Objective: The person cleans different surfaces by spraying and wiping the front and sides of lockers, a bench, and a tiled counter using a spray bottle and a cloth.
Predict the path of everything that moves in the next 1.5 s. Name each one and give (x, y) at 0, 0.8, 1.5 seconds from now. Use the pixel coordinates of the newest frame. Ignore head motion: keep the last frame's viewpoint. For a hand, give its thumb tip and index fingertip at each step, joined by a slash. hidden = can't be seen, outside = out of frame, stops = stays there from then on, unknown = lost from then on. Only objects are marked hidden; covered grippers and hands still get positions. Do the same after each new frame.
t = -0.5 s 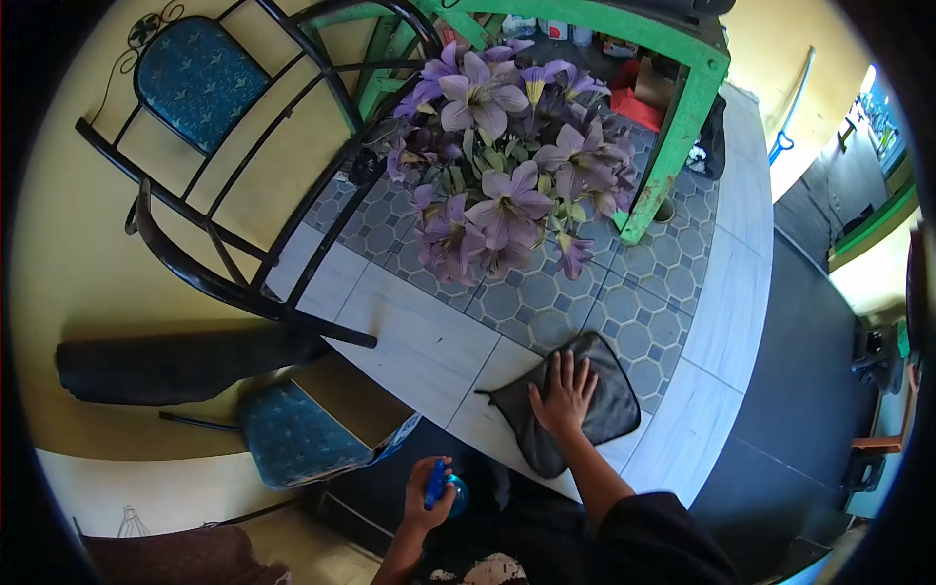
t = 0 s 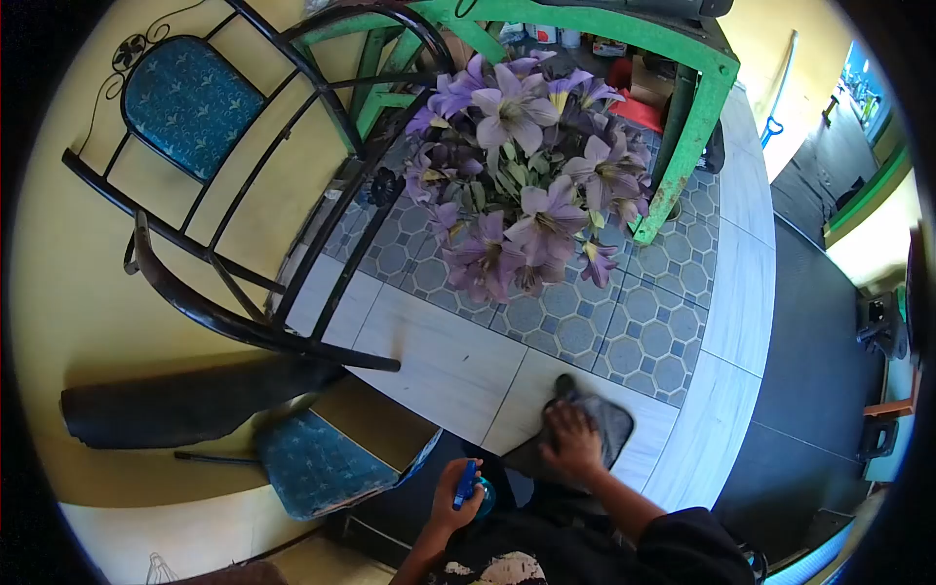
dark gray cloth: (581, 433) (552, 383) (526, 376)
blue spray bottle: (472, 487) (394, 447) (370, 445)
left hand: (479, 486)/(477, 464) (400, 449)/(400, 428) (377, 449)/(379, 427)
right hand: (542, 449)/(551, 410) (521, 362)/(544, 329) (492, 356)/(512, 319)

